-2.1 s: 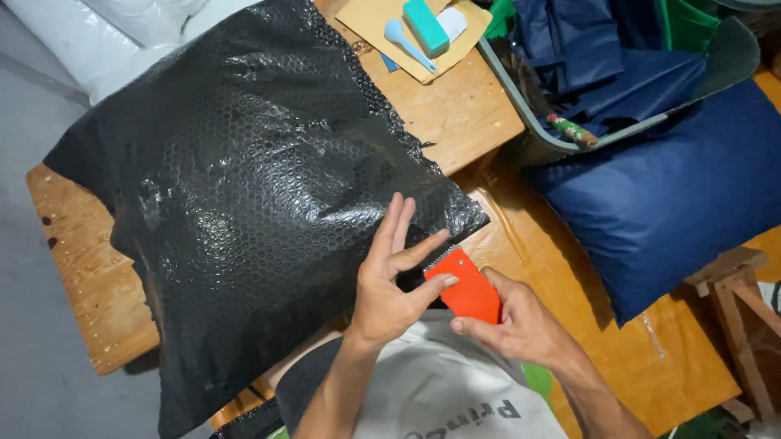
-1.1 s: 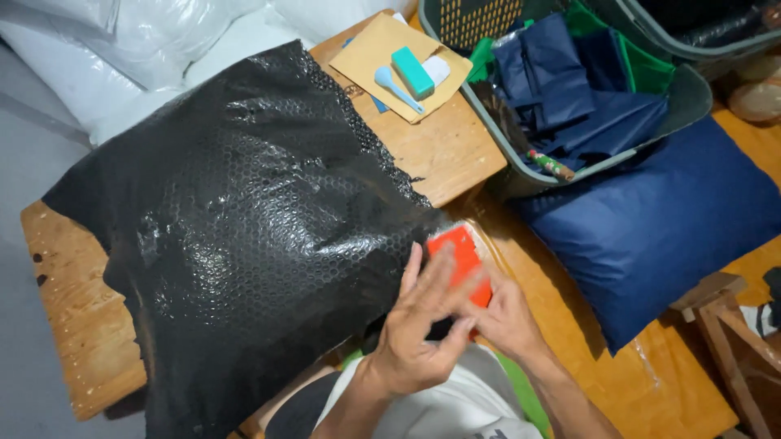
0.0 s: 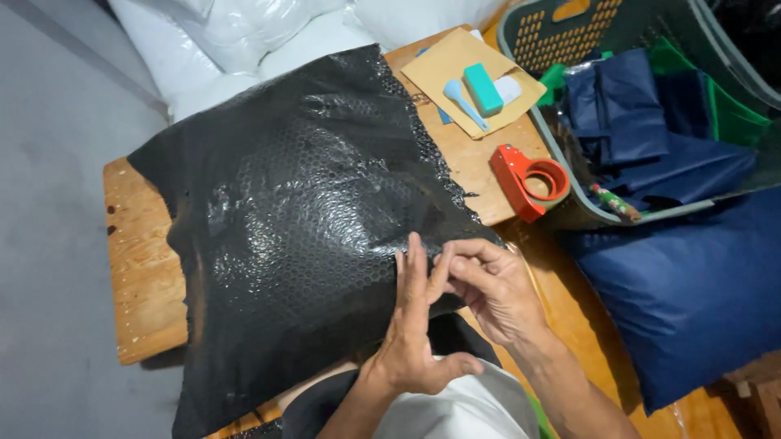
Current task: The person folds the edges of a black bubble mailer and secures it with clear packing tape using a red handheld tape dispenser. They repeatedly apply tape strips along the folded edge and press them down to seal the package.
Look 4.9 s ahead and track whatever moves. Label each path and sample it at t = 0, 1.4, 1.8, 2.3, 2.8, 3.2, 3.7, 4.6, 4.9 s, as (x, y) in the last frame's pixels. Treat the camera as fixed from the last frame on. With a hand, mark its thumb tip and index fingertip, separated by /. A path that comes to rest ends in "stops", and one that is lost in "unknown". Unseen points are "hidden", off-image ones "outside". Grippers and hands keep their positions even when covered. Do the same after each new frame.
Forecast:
clear tape strip: (444, 256) (361, 153) (353, 157) (350, 160) (351, 164) (349, 167) (346, 165) hidden hidden
left hand: (480, 369)/(415, 255) (382, 217)/(356, 180) (387, 216)/(363, 178) (389, 217)/(366, 179) (391, 219)/(368, 180) (389, 219)/(366, 182) (390, 218)/(367, 181) (393, 230)/(355, 160) (392, 232)/(349, 159)
right hand: (452, 262)/(445, 252) (373, 147)/(380, 127) (359, 153)/(366, 133) (358, 159)/(365, 140) (352, 169)/(365, 142) (350, 178)/(381, 128) (335, 155)/(369, 121) (350, 197)/(335, 157) (350, 186)/(359, 148)

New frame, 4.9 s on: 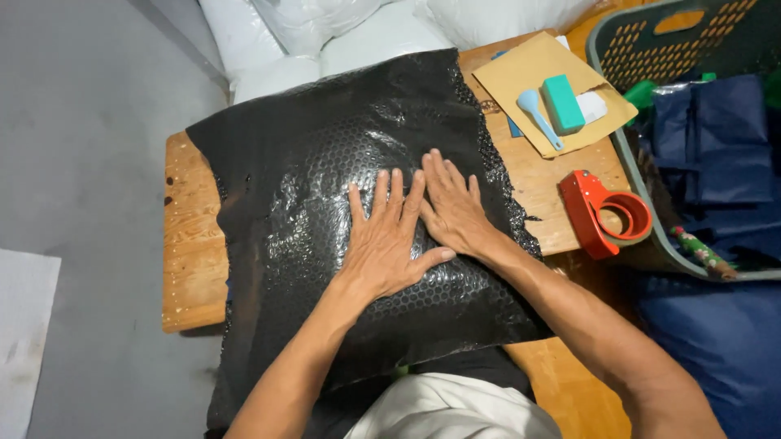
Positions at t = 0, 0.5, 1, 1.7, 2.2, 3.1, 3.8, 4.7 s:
black bubble wrap package: (364, 222) (354, 228) (354, 215) (340, 221) (305, 232) (325, 217) (323, 208) (340, 178)
left hand: (455, 258)/(420, 173) (362, 288)/(311, 240) (248, 354)/(229, 338) (267, 406)/(232, 402) (281, 352)/(283, 337) (254, 188)/(233, 153) (310, 210)/(276, 164) (332, 273)/(326, 259)
right hand: (413, 198)/(426, 158) (415, 364)/(409, 281) (422, 359)/(420, 307) (360, 349)/(365, 306) (340, 143)/(340, 121) (437, 212)/(473, 182) (445, 200)/(473, 163) (386, 232)/(392, 230)

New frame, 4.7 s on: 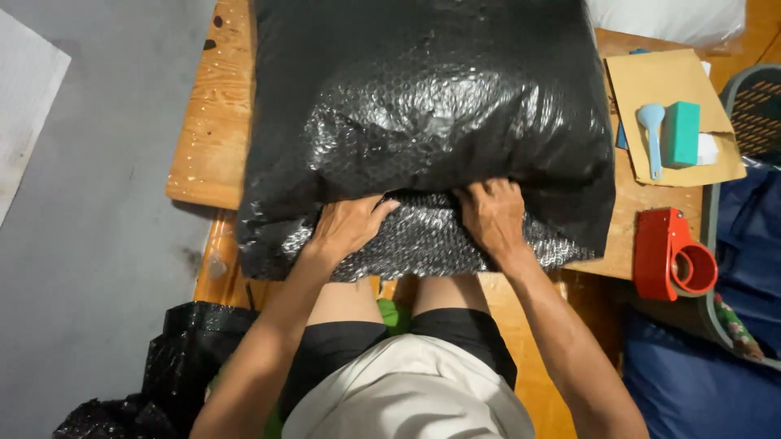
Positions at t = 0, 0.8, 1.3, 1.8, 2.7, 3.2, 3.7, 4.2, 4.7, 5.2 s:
black bubble wrap package: (425, 110) (424, 100) (422, 102) (416, 114) (417, 115) (409, 112) (426, 112) (426, 118) (428, 120) (430, 113)
left hand: (390, 210)/(387, 192) (366, 170)/(369, 184) (362, 186)/(361, 206) (524, 243)/(530, 229) (535, 224)/(538, 210) (524, 228)/(531, 212) (514, 253)/(518, 232) (288, 253)/(260, 256) (270, 207)/(220, 182) (266, 197)/(226, 195)
right hand: (458, 190)/(468, 191) (469, 203)/(482, 198) (503, 215)/(516, 216) (506, 267)/(525, 262) (529, 270)/(540, 274) (560, 221)/(569, 222) (468, 231)/(484, 213) (341, 180)/(346, 197) (346, 176)/(343, 181) (346, 177)/(342, 182)

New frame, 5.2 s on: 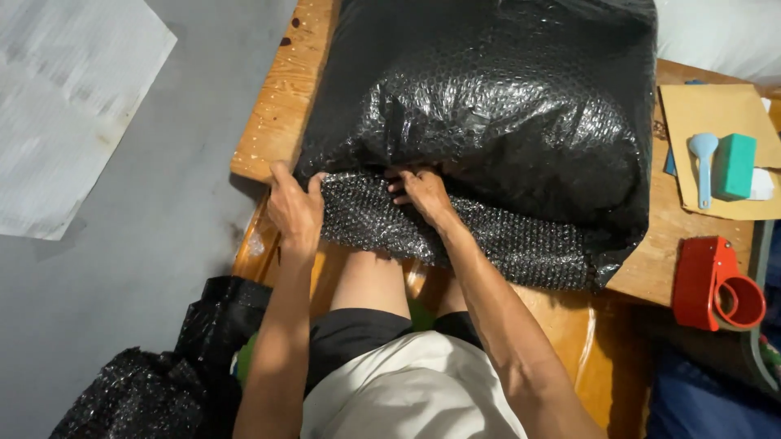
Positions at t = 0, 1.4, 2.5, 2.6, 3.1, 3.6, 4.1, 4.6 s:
black bubble wrap package: (484, 116) (479, 108) (468, 115) (463, 114) (478, 123) (480, 129) (466, 175) (466, 175)
red tape dispenser: (715, 287) (715, 287) (715, 287) (715, 287) (715, 287) (725, 275) (577, 369) (496, 355)
left hand: (321, 178)/(287, 171) (384, 169)/(368, 176) (393, 186)/(373, 171) (394, 189)/(370, 174) (409, 197)/(392, 188) (432, 208)/(420, 178) (493, 309)/(498, 298) (460, 285)/(478, 287)
right hand: (398, 168)/(391, 174) (464, 213)/(467, 200) (541, 225)/(563, 215) (539, 222)/(557, 216) (641, 284)/(662, 280) (680, 271)/(729, 280) (568, 369)/(579, 375) (494, 373)/(506, 359)

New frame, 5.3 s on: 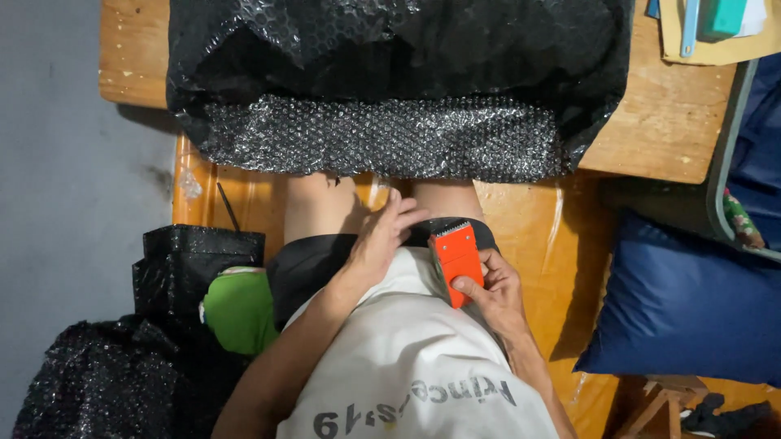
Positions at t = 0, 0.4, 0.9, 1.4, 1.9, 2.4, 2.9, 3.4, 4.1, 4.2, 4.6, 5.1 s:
red tape dispenser: (458, 262) (448, 256) (450, 255) (456, 257) (461, 254) (459, 244) (461, 245) (577, 228) (697, 130) stops
clear tape strip: hidden hidden hidden hidden hidden hidden hidden hidden hidden hidden (502, 216) (537, 232)
left hand: (392, 188)/(414, 201) (435, 203)/(439, 195) (426, 201)/(429, 185) (391, 180)/(424, 175) (382, 172)/(426, 165) (419, 204)/(431, 163) (452, 236)/(438, 168) (475, 254)/(450, 161) (421, 217)/(463, 168) (442, 225)/(471, 169) (473, 258)/(471, 175) (498, 276)/(488, 174)
right hand: (455, 280)/(466, 261) (448, 272)/(457, 256) (435, 289)/(453, 272) (439, 291)/(458, 279) (443, 288)/(467, 279) (438, 276)/(460, 269) (437, 279)/(458, 270) (542, 241)/(562, 237) (638, 156)/(674, 147) (554, 196)/(550, 191) (488, 222)/(486, 210) (535, 226)/(537, 229)

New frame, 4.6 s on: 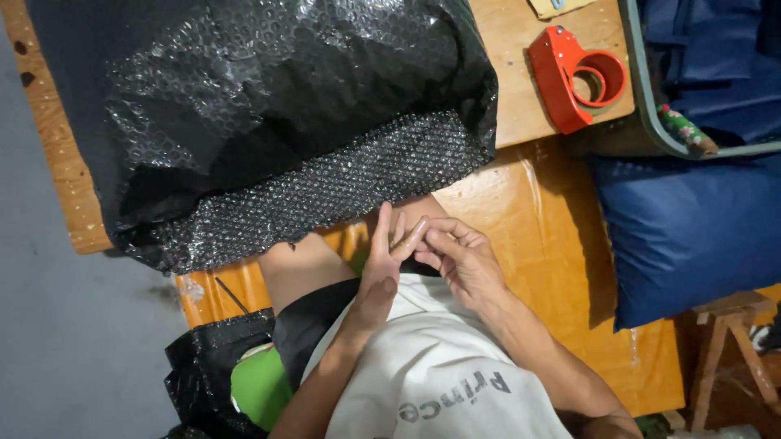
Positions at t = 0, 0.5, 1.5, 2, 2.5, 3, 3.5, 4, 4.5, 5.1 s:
red tape dispenser: (575, 79) (575, 79) (575, 79) (577, 64) (460, 251) (415, 274) (396, 274) (407, 284) stops
clear tape strip: (421, 232) (457, 235) (523, 154) stops
left hand: (389, 288)/(387, 204) (445, 286)/(397, 199) (409, 274)/(374, 214) (408, 254)/(388, 222) (336, 226)/(396, 202) (364, 235)/(377, 216) (359, 238)/(355, 223) (359, 242)/(355, 226) (316, 246)/(339, 215) (318, 254)/(329, 207)
right hand: (429, 234)/(425, 224) (465, 226)/(467, 228) (536, 138)/(563, 144) (548, 95)/(575, 91) (459, 267)/(465, 261) (420, 296)/(423, 286) (400, 310)/(412, 292) (410, 321)/(418, 304) (407, 318)/(417, 301) (404, 322)/(412, 296)

